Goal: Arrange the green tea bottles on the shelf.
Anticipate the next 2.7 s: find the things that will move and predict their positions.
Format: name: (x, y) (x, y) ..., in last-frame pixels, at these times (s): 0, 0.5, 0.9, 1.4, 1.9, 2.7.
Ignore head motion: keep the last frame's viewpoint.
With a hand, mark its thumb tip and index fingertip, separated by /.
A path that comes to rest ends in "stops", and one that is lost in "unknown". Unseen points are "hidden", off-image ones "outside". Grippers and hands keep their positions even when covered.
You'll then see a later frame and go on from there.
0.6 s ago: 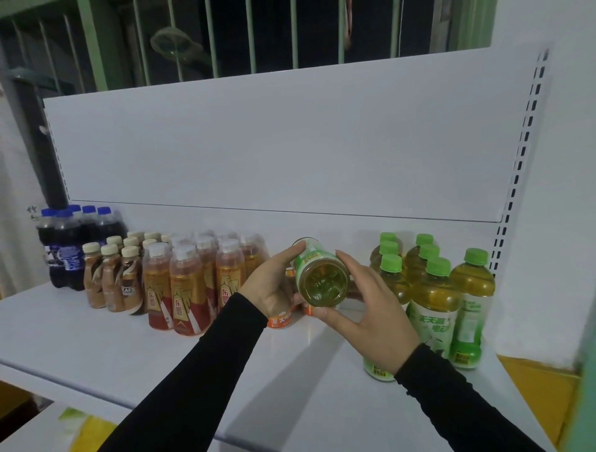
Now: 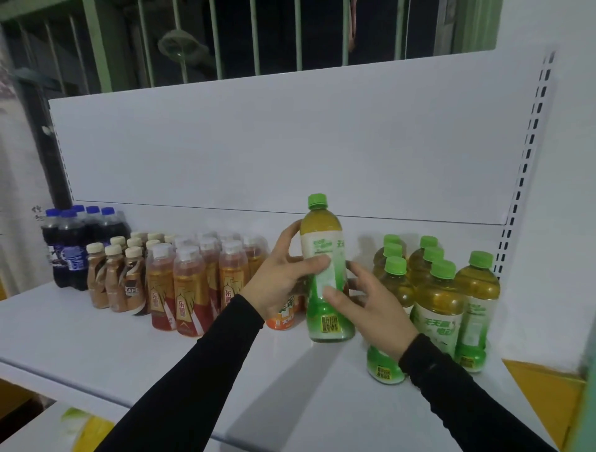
green tea bottle with green cap: (325, 270) (322, 284) (313, 286) (364, 194) (471, 184) (460, 262)
left hand: (327, 261)/(312, 222) (329, 285)/(332, 253) (321, 260)/(324, 227) (381, 115)/(380, 107) (493, 121)/(482, 114) (470, 251)/(471, 243)
right hand: (323, 288)/(330, 261) (305, 310)/(321, 271) (299, 317)/(314, 281) (405, 232)/(410, 211) (483, 248)/(495, 226) (477, 263)/(481, 244)

